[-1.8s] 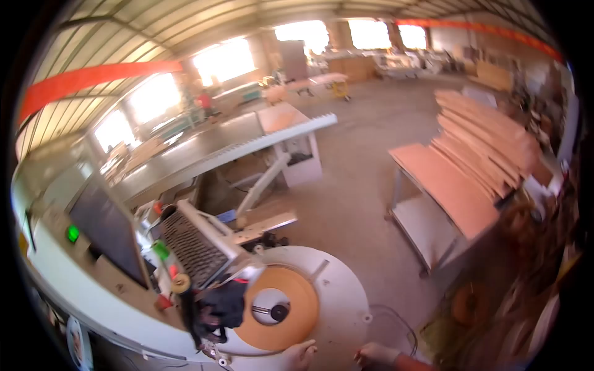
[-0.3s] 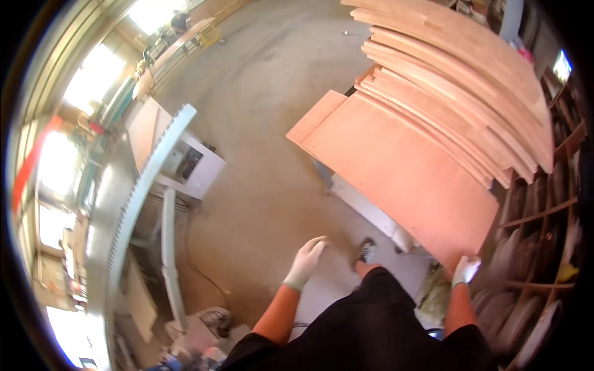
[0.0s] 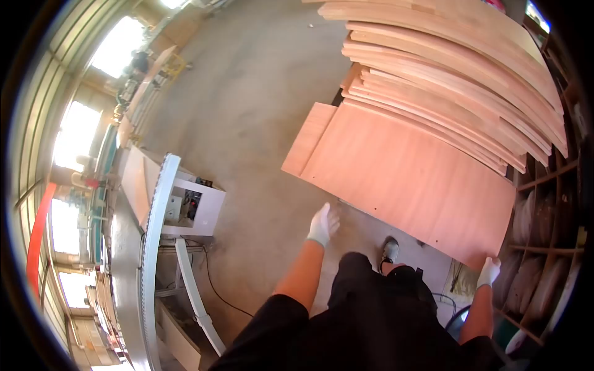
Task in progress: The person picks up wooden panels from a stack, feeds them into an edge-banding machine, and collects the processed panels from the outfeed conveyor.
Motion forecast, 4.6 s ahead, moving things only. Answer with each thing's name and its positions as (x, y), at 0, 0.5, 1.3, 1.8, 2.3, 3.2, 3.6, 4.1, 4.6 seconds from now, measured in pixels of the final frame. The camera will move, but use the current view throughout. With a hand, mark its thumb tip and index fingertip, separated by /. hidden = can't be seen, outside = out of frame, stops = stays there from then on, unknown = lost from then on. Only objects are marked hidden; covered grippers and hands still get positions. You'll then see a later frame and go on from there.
wide wooden panel: (413, 181) (377, 185) (341, 231) outside outside outside outside outside outside
left hand: (327, 202)/(332, 206) (318, 191)/(321, 197) (275, 170)/(286, 177) (294, 204)/(311, 212) (328, 271)/(341, 272) (258, 267)/(271, 273) (244, 280)/(255, 285) (230, 317)/(236, 313) (223, 322)/(234, 318)
right hand: (490, 258)/(497, 256) (457, 303)/(451, 304) (362, 328)/(355, 326) outside outside/(241, 363) (223, 365)/(228, 363) (221, 364)/(231, 363) outside outside

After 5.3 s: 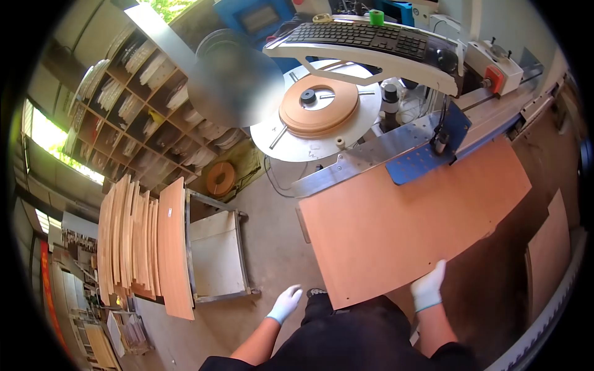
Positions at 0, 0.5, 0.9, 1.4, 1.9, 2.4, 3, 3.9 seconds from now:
wide wooden panel: (413, 223) (435, 207) (408, 183) hidden hidden hidden hidden hidden
long wooden panel with label: (174, 246) (174, 246) (174, 246) (174, 246) (174, 246) (176, 256) (180, 270) (199, 299)
left hand: (300, 289)/(298, 284) (274, 326)/(274, 327) (246, 313)/(251, 313) (215, 330)/(222, 332) unknown
right hand: (445, 254)/(434, 242) (446, 246)/(431, 239) (405, 249)/(405, 248) (291, 280)/(291, 277) unknown

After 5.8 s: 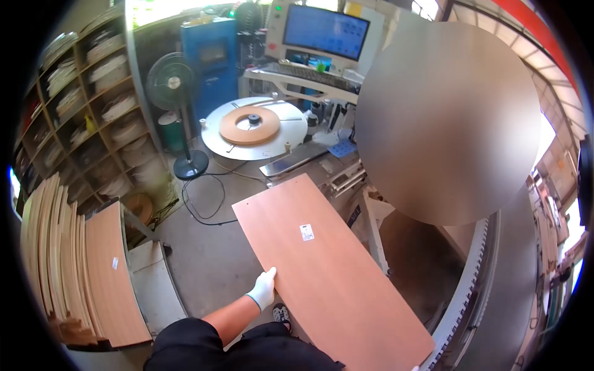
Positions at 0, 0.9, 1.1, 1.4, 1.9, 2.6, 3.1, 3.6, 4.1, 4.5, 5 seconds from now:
long wooden panel with label: hidden (365, 252) (339, 223) (311, 214) (341, 187) (380, 161) (414, 181) (451, 184) stops

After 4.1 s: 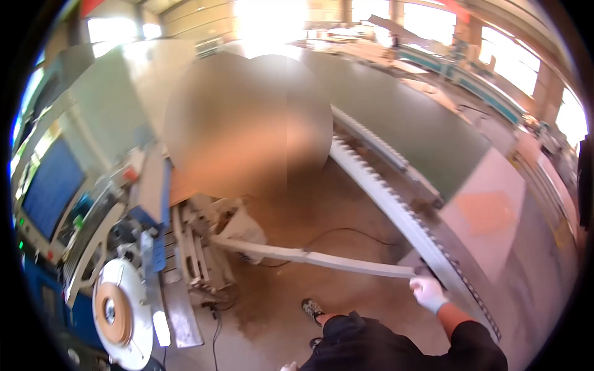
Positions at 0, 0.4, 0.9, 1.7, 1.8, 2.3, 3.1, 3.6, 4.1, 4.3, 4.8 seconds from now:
small wooden panel with label: (483, 211) (483, 211) (483, 211) (479, 213) (479, 214) (477, 226) (474, 242) (490, 267) (492, 276) (485, 264) (409, 280)
left hand: (294, 363)/(296, 367) (300, 354)/(302, 358) (449, 271)/(448, 262) (465, 263)/(464, 265) (465, 263)/(465, 265) (465, 264)/(465, 266) (468, 262)/(465, 267) (483, 254)/(483, 262) (503, 281)/(494, 273) (487, 292)/(477, 284) (394, 321)/(396, 311)
right hand: (417, 286)/(413, 285) (464, 285)/(469, 280) (474, 282)/(472, 283) (469, 233)/(474, 225) (470, 234)/(475, 226) (481, 256)/(484, 246) (481, 273)/(476, 275) (509, 298)/(501, 302) (516, 280)/(511, 279) (515, 271)/(512, 269) (482, 296)/(473, 290)

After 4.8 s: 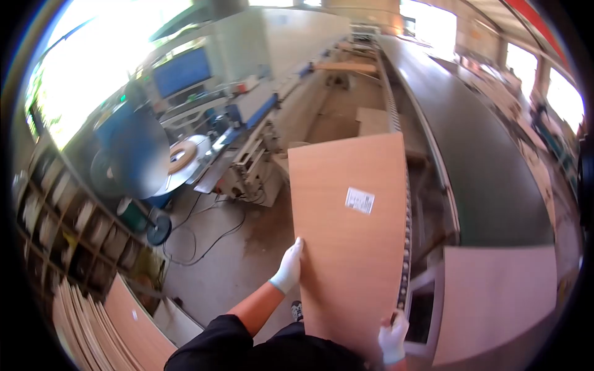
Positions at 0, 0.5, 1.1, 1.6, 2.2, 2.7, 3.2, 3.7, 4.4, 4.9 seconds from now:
small wooden panel with label: (348, 241) (244, 206) (206, 205) (202, 231) (207, 279) (158, 328) (184, 362) outside outside outside
left hand: (299, 238)/(312, 242) (233, 251)/(251, 248) (207, 252)/(223, 253) (211, 239)/(227, 237) (209, 288)/(220, 287) (168, 332)/(178, 330) (196, 336)/(203, 339) outside outside outside
right hand: (384, 316)/(389, 309) (332, 293)/(338, 292) (314, 266)/(314, 268) (306, 261)/(305, 258) (299, 275)/(294, 278) (257, 323)/(258, 323) (255, 350)/(265, 353) outside outside outside

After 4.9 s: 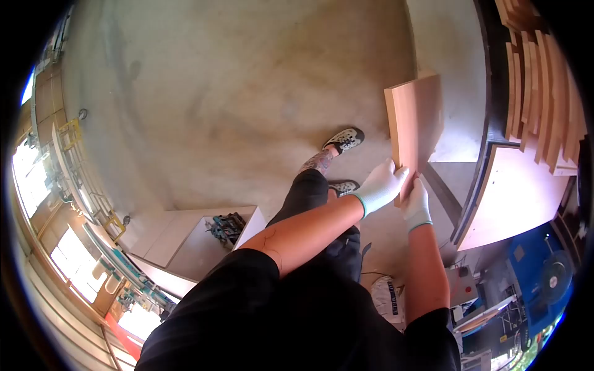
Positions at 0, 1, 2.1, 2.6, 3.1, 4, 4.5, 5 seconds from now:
small wooden panel with label: (414, 130) (419, 81) stops
medium wooden panel with label: (510, 195) (510, 195) (529, 190) (499, 205) (469, 253) (437, 298) (413, 329) (390, 324)
left hand: (406, 168)/(399, 164) (446, 136)/(441, 136) (498, 154)/(498, 138) (439, 184)/(436, 164) (429, 253)/(411, 247) (469, 261)/(461, 261) (437, 334)/(434, 326) (405, 331)/(402, 324)
right hand: (416, 173)/(408, 167) (388, 231)/(385, 226) (471, 234)/(472, 230) (419, 256)/(417, 250) (397, 316)/(408, 303) (389, 358)/(387, 353) (332, 342)/(336, 334) (318, 331)/(320, 327)

